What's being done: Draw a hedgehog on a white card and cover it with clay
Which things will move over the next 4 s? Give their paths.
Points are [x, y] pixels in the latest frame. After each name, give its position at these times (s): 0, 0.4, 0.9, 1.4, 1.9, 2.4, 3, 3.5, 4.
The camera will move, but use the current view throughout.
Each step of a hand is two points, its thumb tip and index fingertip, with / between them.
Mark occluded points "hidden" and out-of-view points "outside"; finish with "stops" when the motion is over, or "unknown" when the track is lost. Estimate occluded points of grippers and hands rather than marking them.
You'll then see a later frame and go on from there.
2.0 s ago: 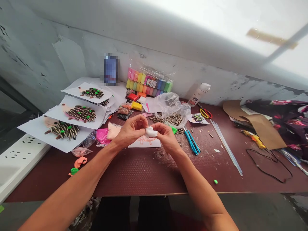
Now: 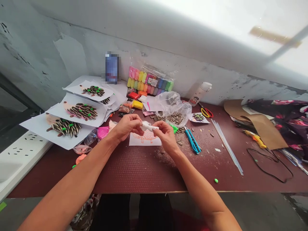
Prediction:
white clay lump in plastic wrap: [145, 125] [136, 114] [129, 116] stops
small piece of white clay: [154, 128] [162, 125] [152, 132] [151, 134] [152, 133] [153, 136] [151, 133] [148, 134] [144, 135]
left hand: [143, 124]/[141, 124] [134, 115]/[131, 112] [126, 116]/[129, 114] [127, 116]/[132, 111] [137, 126]/[143, 125] [138, 142]/[148, 132] [139, 143]/[147, 128] stops
right hand: [152, 129]/[153, 129] [163, 124]/[162, 125] [149, 132]/[149, 131] [151, 133]/[148, 134] [154, 134]/[148, 134] [152, 138]/[148, 137] [149, 131]/[148, 133] [147, 133]/[148, 135] [144, 139]/[144, 140]

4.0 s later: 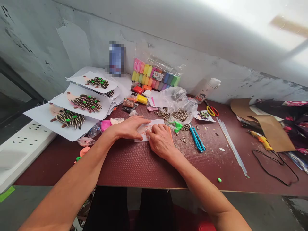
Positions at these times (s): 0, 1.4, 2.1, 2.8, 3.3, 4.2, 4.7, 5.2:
right hand: [148, 135]/[148, 136] [148, 137]/[143, 137] [150, 134]/[144, 132] [147, 136]/[142, 135] [148, 137]/[141, 135] [150, 135]/[146, 137] [153, 134]/[149, 135] [156, 133]/[150, 133]

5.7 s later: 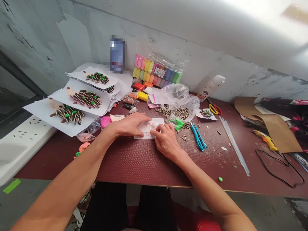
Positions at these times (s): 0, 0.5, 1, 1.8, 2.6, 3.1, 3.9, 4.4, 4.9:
right hand: [155, 134]/[151, 134] [155, 134]/[150, 132] [153, 135]/[148, 135] [149, 135]/[140, 134] [149, 134]/[141, 132] [152, 134]/[145, 134] [156, 133]/[152, 134] [163, 130]/[154, 125] [159, 131]/[153, 128]

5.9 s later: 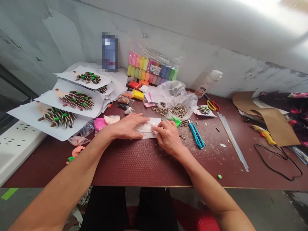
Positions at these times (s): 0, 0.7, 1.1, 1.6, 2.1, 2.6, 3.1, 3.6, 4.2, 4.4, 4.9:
right hand: [155, 130]/[151, 130] [156, 135]/[152, 135] [156, 131]/[153, 129] [157, 133]/[154, 135] [159, 133]/[152, 131] [160, 132]/[153, 131] [160, 132]/[155, 131] [160, 133]/[158, 135] [162, 131]/[154, 128] [160, 132]/[155, 131] [164, 131]/[156, 127]

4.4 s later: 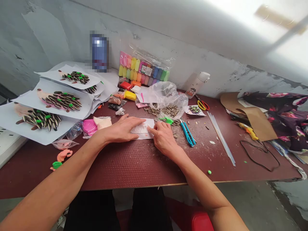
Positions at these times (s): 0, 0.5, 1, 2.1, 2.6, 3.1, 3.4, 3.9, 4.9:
small piece of white clay: [142, 129] [144, 128] [143, 127] [141, 128] [138, 127] [138, 127] [137, 127] [137, 126] [139, 126]
left hand: [137, 135]/[145, 122] [137, 135]/[146, 121] [137, 135]/[147, 120] [137, 135]/[147, 119] [135, 134]/[144, 116] stops
right hand: [152, 131]/[147, 131] [156, 130]/[148, 127] [151, 129]/[147, 129] [148, 128]/[144, 128] [144, 129]/[141, 129] [146, 131]/[140, 128] [143, 130]/[138, 129] [145, 128]/[137, 126] [150, 127]/[141, 125]

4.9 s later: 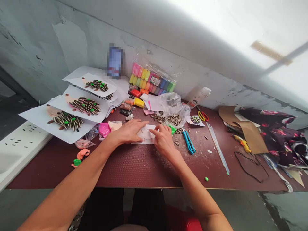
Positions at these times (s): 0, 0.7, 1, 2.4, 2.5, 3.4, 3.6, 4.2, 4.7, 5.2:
right hand: [155, 133]/[147, 131] [152, 133]/[146, 133] [148, 133]/[145, 135] [147, 137]/[141, 136] [147, 137]/[141, 137] [150, 137]/[142, 134] [151, 136]/[143, 133] [148, 135]/[141, 134] [147, 138]/[143, 137] [149, 134]/[144, 131]

